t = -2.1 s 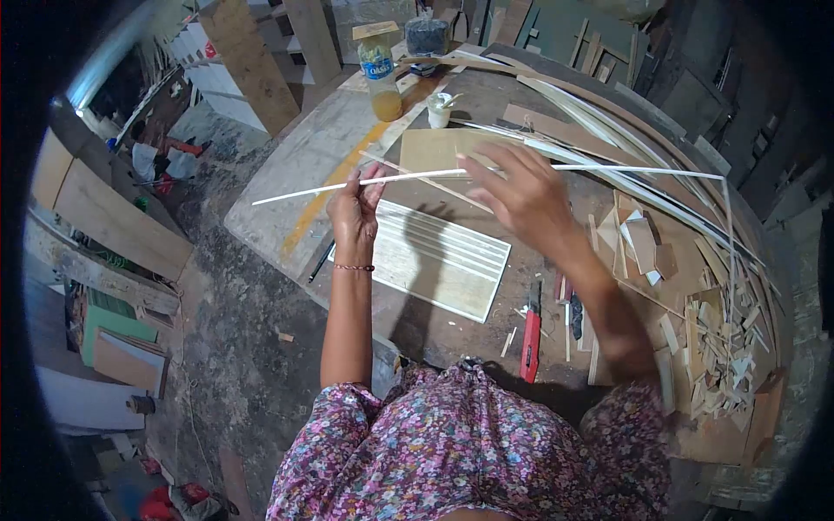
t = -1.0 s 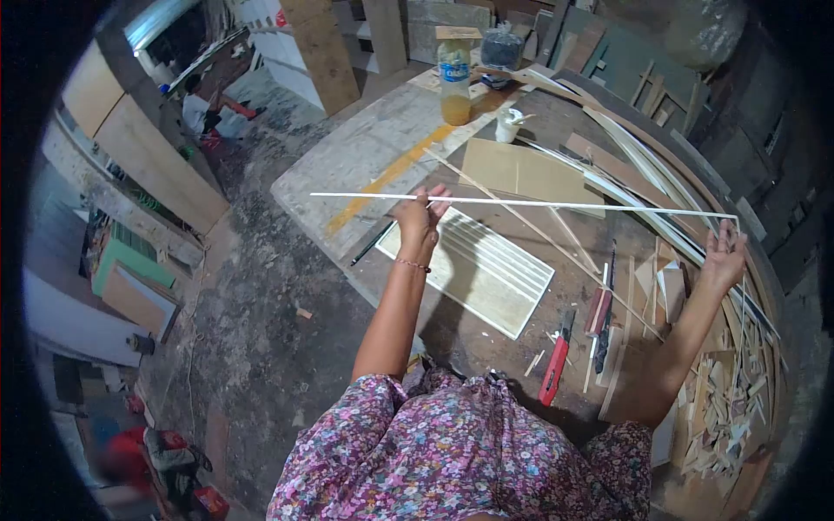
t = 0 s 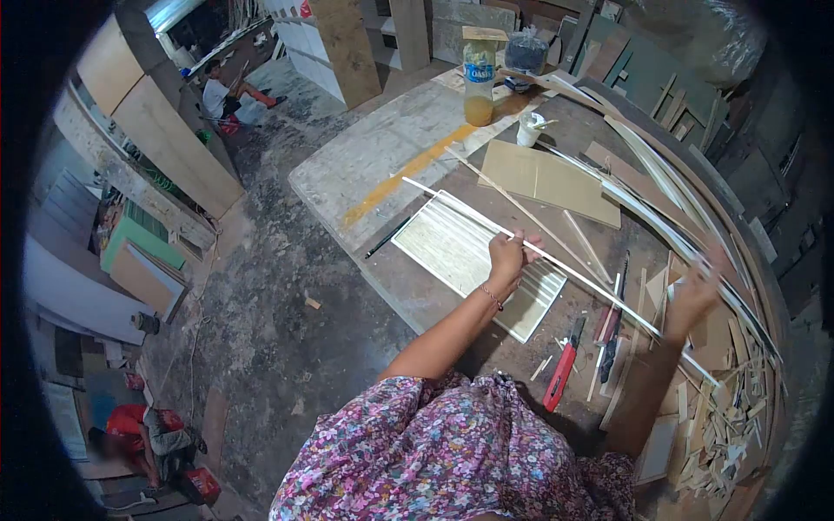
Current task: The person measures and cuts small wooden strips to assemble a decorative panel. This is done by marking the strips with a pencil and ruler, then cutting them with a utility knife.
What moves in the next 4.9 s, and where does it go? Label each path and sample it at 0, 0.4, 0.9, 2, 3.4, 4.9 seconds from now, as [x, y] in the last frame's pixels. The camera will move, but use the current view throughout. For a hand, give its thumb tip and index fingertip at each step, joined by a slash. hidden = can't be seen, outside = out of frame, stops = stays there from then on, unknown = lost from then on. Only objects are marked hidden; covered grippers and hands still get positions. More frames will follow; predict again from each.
long thin white wooden strip: [573, 275] [563, 302] [557, 314] [542, 307] [542, 308] [546, 313]
left hand: [520, 228]/[523, 232] [525, 262]/[528, 265] [527, 290]/[531, 303] [461, 258]/[447, 242] [466, 260]/[445, 240] [470, 260]/[445, 241]
right hand: [694, 257]/[711, 238] [557, 304]/[550, 284] [569, 330]/[562, 313] [553, 321]/[546, 305] [548, 318]/[540, 305] [549, 319]/[549, 313]

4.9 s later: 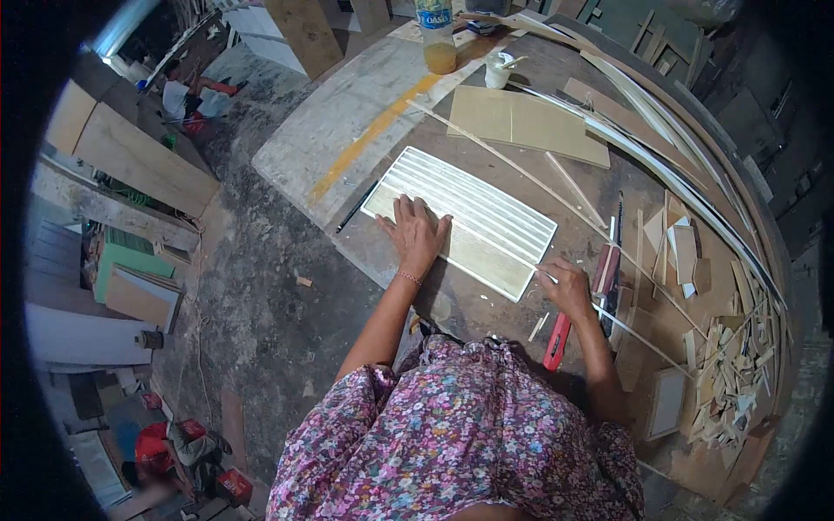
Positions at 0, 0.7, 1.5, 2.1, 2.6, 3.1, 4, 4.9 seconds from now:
long thin white wooden strip: [537, 268] [537, 270] [539, 271] [539, 272] [539, 273] [541, 271] [508, 329] [495, 326]
left hand: [446, 219]/[417, 202] [448, 219]/[416, 199] [450, 220]/[417, 200] [450, 221]/[416, 200] [450, 221]/[418, 200] [447, 221]/[415, 197] [480, 317]/[478, 309] [467, 325]/[475, 320]
right hand: [541, 275]/[541, 267] [540, 275]/[541, 268] [540, 275]/[542, 271] [537, 275]/[540, 270] [537, 275]/[541, 268] [539, 275]/[546, 269] [495, 332]/[497, 325] [494, 322]/[497, 319]

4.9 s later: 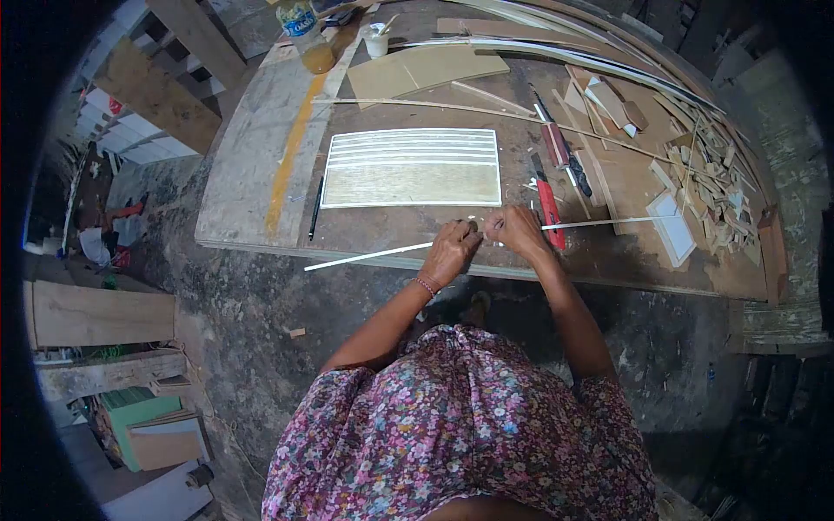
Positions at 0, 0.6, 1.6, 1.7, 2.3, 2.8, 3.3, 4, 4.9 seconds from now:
red utility knife: [547, 206] [543, 190] [519, 237] [500, 250] [489, 263] [490, 263] [489, 260] [488, 255] [493, 262]
right hand: [492, 231]/[493, 228] [539, 202]/[555, 190] [509, 246]/[528, 218] [497, 268]/[515, 237] [486, 283]/[497, 273] [486, 283]/[498, 282] stops

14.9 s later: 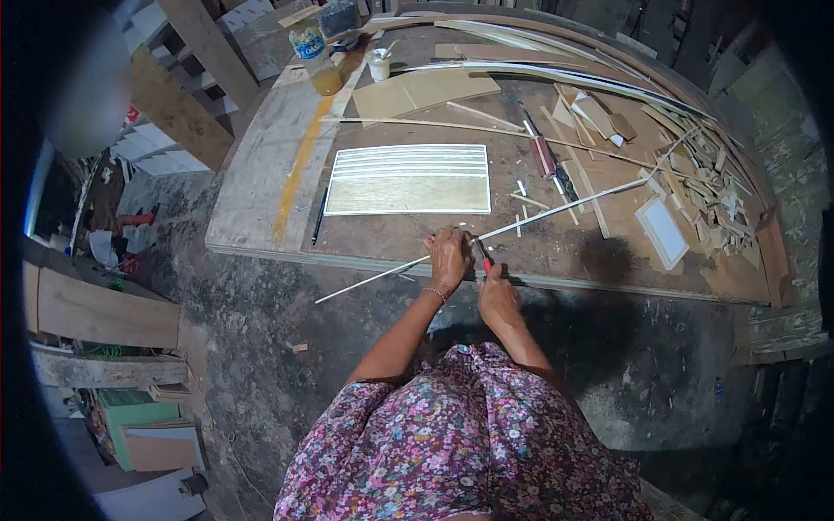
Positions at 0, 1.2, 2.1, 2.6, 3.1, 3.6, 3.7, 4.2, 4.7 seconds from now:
long thin white wooden strip: [494, 232] [491, 235] [568, 197] stops
short white wooden strip piece: hidden hidden [393, 287] [448, 228] [448, 183] [443, 146] [444, 148] [466, 143] [488, 133]
red utility knife: [486, 262] [486, 264] [499, 261] [485, 233] [531, 193] [526, 184] [523, 184] [522, 194] [522, 194]
left hand: [465, 248]/[465, 242] [465, 250]/[466, 239] [459, 239]/[459, 240] [456, 226]/[457, 228] [446, 186]/[449, 183] [441, 148]/[445, 149] [444, 150]/[447, 153] [462, 145]/[466, 149] [487, 135]/[489, 141]
right hand: [480, 280]/[496, 275] [478, 282]/[494, 277] [490, 280]/[506, 269] [485, 248]/[495, 226] [529, 211]/[544, 200] [525, 198]/[538, 186] [519, 198]/[535, 186] [540, 171]/[555, 159] [543, 145]/[546, 130]

